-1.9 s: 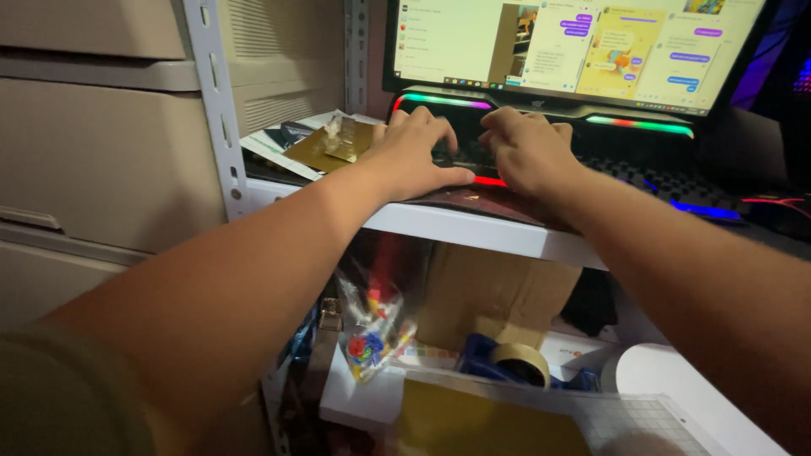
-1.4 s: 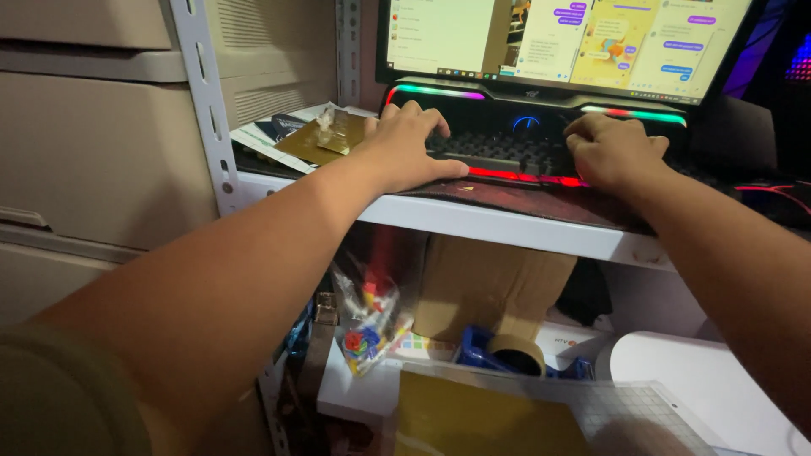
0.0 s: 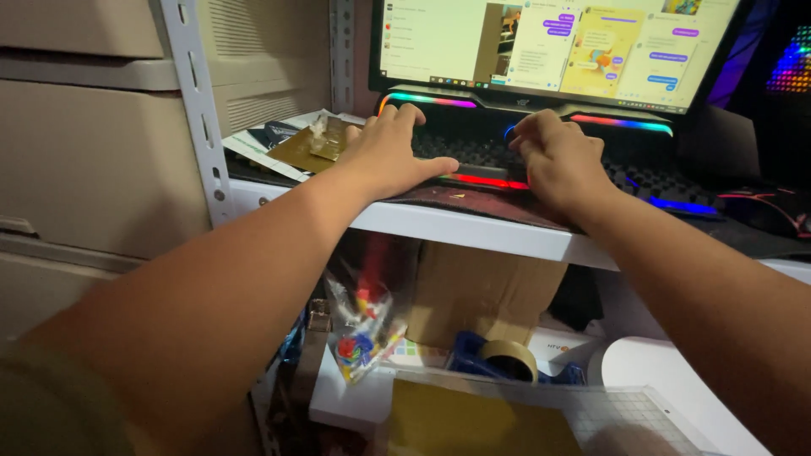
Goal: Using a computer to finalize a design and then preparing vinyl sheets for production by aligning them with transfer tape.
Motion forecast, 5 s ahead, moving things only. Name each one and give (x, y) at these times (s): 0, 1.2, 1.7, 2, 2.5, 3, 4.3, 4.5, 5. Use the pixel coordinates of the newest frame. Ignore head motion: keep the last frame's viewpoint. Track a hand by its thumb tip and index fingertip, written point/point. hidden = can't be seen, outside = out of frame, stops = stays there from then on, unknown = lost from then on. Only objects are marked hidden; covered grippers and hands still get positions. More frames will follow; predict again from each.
left hand: (455, 163)/(419, 123) (456, 161)/(417, 124) (456, 158)/(415, 123) (457, 160)/(416, 123) (450, 168)/(417, 130) (456, 166)/(417, 133) (446, 145)/(402, 119) (444, 148)/(401, 127) (442, 149)/(406, 144)
right hand: (524, 147)/(517, 136) (474, 146)/(504, 131) (470, 154)/(483, 147) (469, 164)/(477, 171) (441, 141)/(455, 156) (489, 151)/(521, 138) (586, 161)/(614, 158) (589, 163)/(611, 164) (586, 165)/(606, 170)

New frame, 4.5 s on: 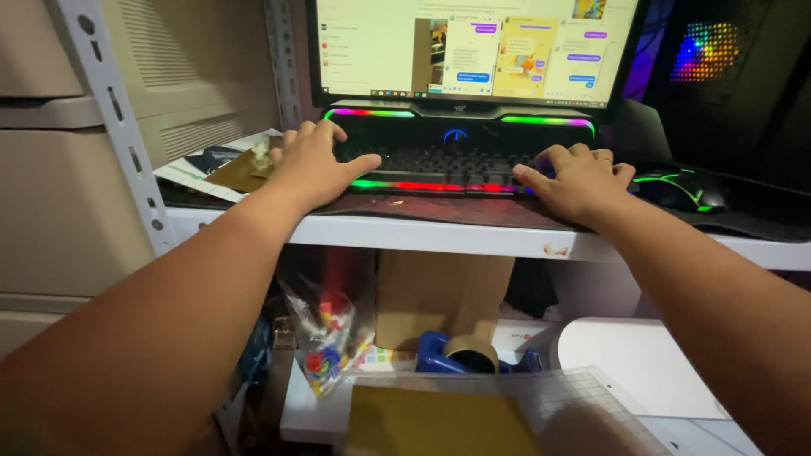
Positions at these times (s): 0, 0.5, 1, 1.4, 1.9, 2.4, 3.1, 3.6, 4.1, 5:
left hand: (379, 159)/(339, 141) (377, 160)/(346, 158) (377, 160)/(347, 163) stops
right hand: (515, 162)/(539, 161) (513, 165)/(536, 167) (513, 166)/(536, 169) (514, 167)/(535, 169) (613, 156)/(624, 157) (649, 188)/(661, 166) (641, 186)/(652, 167) (642, 188)/(667, 156) (646, 186)/(658, 165) (652, 188)/(659, 166)

